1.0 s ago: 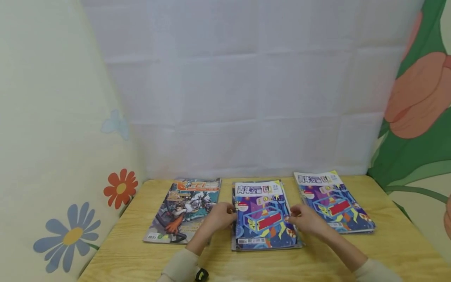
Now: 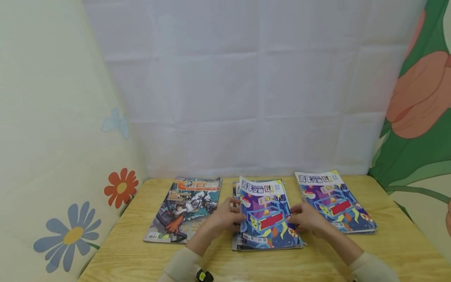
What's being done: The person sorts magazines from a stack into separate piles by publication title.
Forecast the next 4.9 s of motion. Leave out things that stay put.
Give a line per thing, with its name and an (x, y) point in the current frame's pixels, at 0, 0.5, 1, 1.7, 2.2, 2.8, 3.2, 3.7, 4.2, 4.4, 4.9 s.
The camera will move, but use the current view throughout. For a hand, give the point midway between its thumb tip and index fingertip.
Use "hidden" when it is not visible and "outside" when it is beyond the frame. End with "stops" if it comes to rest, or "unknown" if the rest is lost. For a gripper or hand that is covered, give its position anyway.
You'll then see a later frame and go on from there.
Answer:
purple illustrated magazine: (266, 213) (267, 207) (274, 197) (305, 194) (324, 199) (328, 200) (330, 204) (335, 207) stops
left hand: (229, 207) (228, 198) (230, 190) (259, 188) (283, 195) (293, 198) (293, 199) (287, 197) (260, 199) (247, 202) (226, 202)
right hand: (275, 214) (273, 207) (278, 197) (313, 196) (334, 200) (343, 201) (343, 201) (343, 193) (310, 193) (296, 196) (276, 207)

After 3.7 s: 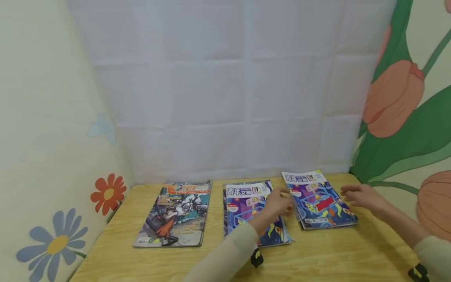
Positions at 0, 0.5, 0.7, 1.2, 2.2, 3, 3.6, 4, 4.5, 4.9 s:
purple illustrated magazine: (254, 213) (254, 213) (254, 213) (254, 213) (257, 214) (260, 207) (263, 195) (271, 190) (298, 195) (311, 196)
left hand: (275, 196) (250, 199) (237, 202) (217, 203) (217, 208) (224, 201) (226, 192) (237, 188) (261, 192) (274, 192)
right hand: (327, 189) (297, 191) (284, 194) (266, 205) (266, 213) (267, 204) (274, 191) (285, 195) (308, 199) (320, 197)

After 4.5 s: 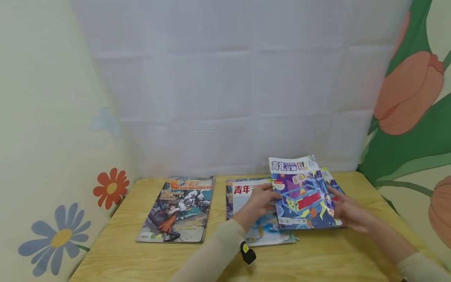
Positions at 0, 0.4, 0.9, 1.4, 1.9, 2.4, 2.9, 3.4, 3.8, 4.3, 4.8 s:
purple illustrated magazine: (302, 193) (317, 194) (324, 194) (325, 199) (332, 202) stops
left hand: (264, 189) (278, 189) (284, 189) (279, 190) (265, 194) (241, 198) (224, 199) (226, 200) (219, 196) (228, 202) (228, 196)
right hand: (313, 198) (326, 196) (333, 196) (333, 193) (311, 192) (281, 199) (269, 210) stops

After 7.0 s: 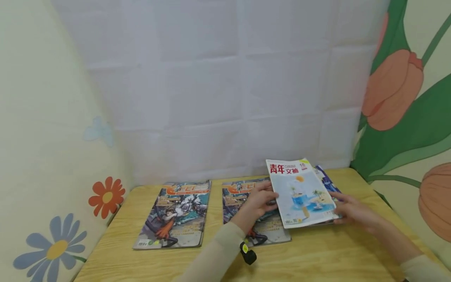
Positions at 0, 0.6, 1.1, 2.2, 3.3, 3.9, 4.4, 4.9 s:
white magazine with red title: (299, 193) (314, 194) stops
comic magazine with orange title: (252, 211) (252, 211) (252, 211) (252, 211) (252, 211) (255, 210) (253, 208) (246, 198)
left hand: (263, 188) (276, 188) (276, 188) (240, 193) (209, 201) (215, 208) (214, 203) (206, 197)
right hand: (314, 200) (327, 198) (332, 199) (291, 194) (266, 207) (266, 207) (264, 207) (257, 201)

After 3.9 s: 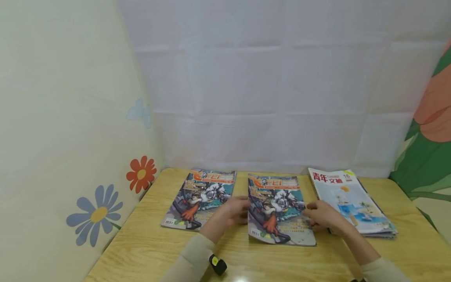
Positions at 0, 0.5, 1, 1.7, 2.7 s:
comic magazine with orange title: (278, 209) (277, 206) (271, 196) (242, 189) (201, 196)
left hand: (238, 200) (238, 196) (230, 189) (201, 185) (165, 191)
right hand: (289, 207) (288, 207) (281, 200) (256, 199) (212, 202)

